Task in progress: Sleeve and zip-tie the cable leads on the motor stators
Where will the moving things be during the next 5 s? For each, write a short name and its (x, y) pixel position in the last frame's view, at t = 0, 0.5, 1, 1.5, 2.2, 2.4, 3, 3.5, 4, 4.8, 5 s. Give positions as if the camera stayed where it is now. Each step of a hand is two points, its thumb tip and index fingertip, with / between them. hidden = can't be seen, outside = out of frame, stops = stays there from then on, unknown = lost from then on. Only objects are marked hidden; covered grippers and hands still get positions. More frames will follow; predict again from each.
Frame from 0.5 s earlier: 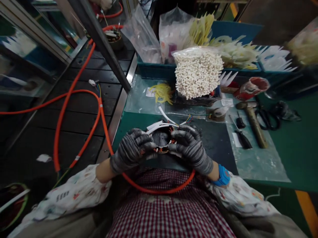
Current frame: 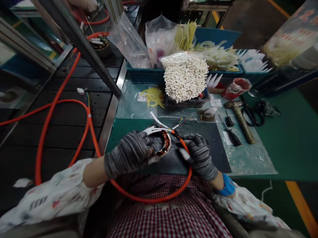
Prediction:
motor stator with orange cable and white-sleeved leads: (158, 143) (156, 143) (156, 143) (156, 143) (156, 143) (156, 143) (156, 143) (153, 143) (155, 147) (155, 150) (162, 151)
yellow insulating sleeve: hidden hidden hidden hidden hidden (157, 97) (184, 132) (163, 139) (148, 137) (152, 143) (160, 145)
left hand: (160, 154)/(153, 151) (191, 131)/(189, 127) (183, 147)/(186, 138) (149, 106)/(152, 102) (147, 95)/(149, 96) (146, 102)/(150, 98) (169, 142)/(176, 138) (150, 133)/(147, 120) (154, 144)/(149, 133) (154, 166)/(147, 140) (161, 168)/(154, 140)
right hand: (181, 146)/(180, 141) (207, 149)/(222, 132) (191, 148)/(197, 146) (180, 136)/(174, 136) (173, 138)/(172, 138) (176, 133)/(173, 134) (179, 135)/(177, 133) (165, 150)/(160, 143) (148, 160)/(145, 154) (163, 160)/(156, 154) (162, 156)/(167, 135)

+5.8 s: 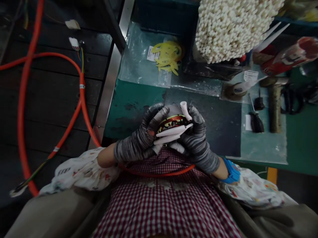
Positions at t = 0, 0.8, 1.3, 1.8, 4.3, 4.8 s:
motor stator with orange cable and white-sleeved leads: (171, 124) (171, 124) (180, 123) stops
yellow insulating sleeve: (173, 117) (173, 115) (183, 114) (184, 114) (181, 115) (181, 116)
stubby black-handled screwdriver: (256, 121) (256, 121) (256, 121) (256, 121) (197, 135) (196, 135)
left hand: (163, 147)/(168, 111) (172, 145)/(164, 114) (180, 139)/(183, 112) (179, 135)/(184, 108) (176, 142)/(173, 112) (177, 142)/(173, 111)

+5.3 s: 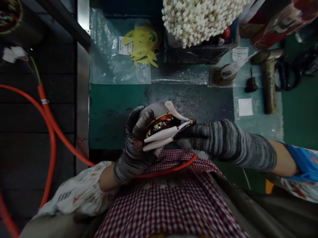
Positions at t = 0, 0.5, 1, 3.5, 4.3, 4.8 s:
motor stator with orange cable and white-sleeved leads: (159, 124) (162, 125) (165, 125) (153, 114) (152, 116) (153, 112)
yellow insulating sleeve: (162, 116) (162, 118) (168, 114) hidden hidden hidden
stubby black-handled screwdriver: (184, 134) (187, 135) (247, 107) (242, 104) stops
left hand: (165, 143)/(150, 111) (165, 140)/(149, 111) (168, 138)/(159, 109) (151, 121)/(152, 110) (159, 129)/(159, 123) (156, 124)/(157, 120)
right hand: (186, 144)/(174, 144) (187, 148)/(173, 146) (233, 108)/(233, 94) unknown

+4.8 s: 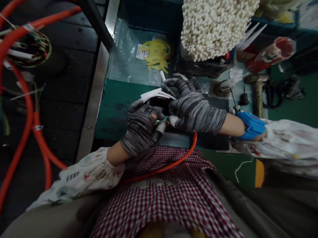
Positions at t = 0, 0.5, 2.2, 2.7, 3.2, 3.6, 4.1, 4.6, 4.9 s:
motor stator with orange cable and white-sleeved leads: (160, 111) (161, 112) (164, 123) (153, 123) (150, 122) (151, 122) (157, 124) (163, 124) (164, 121)
yellow insulating sleeve: hidden hidden (166, 108) (163, 109) (159, 111) (159, 110) (164, 113) (162, 118) (166, 112)
left hand: (162, 122)/(163, 118) (161, 119)/(161, 112) (167, 132)/(160, 115) (145, 140)/(144, 109) (146, 140)/(141, 115) (152, 145)/(137, 129) unknown
right hand: (166, 121)/(165, 109) (172, 123)/(167, 109) (172, 145)/(166, 142) (152, 144)/(146, 141) (146, 142)/(137, 139) (147, 144)/(138, 138) (161, 142)/(156, 138) (165, 137)/(172, 110) (171, 135)/(176, 115)

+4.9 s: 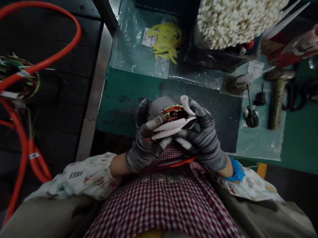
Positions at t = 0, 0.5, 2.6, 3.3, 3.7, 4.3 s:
motor stator with orange cable and white-sleeved leads: (169, 117) (177, 116) (181, 116) (182, 116) (182, 116) (178, 115)
yellow insulating sleeve: (171, 107) (182, 107) (186, 109) (187, 109) (187, 108) (183, 107)
left hand: (170, 138)/(161, 115) (174, 135)/(178, 115) (177, 137)/(181, 115) (177, 136)/(182, 118) (177, 135)/(181, 117) (177, 132)/(180, 114)
right hand: (175, 133)/(183, 111) (183, 132)/(189, 107) (189, 131)/(200, 102) (190, 138)/(202, 111) (185, 141)/(189, 118) (182, 137)/(183, 117)

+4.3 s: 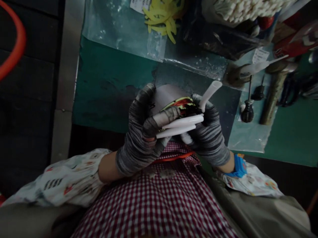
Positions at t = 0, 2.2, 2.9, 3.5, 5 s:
motor stator with orange cable and white-sleeved leads: (174, 109) (178, 108) (159, 99) (157, 101) (151, 97)
left hand: (172, 129)/(177, 109) (174, 131)/(184, 107) (154, 105)/(155, 90) (162, 112)/(163, 106) (140, 110)/(139, 108)
right hand: (177, 134)/(179, 111) (175, 129)/(176, 101) (161, 101)/(160, 98) (168, 111)/(163, 94) (144, 102)/(141, 101)

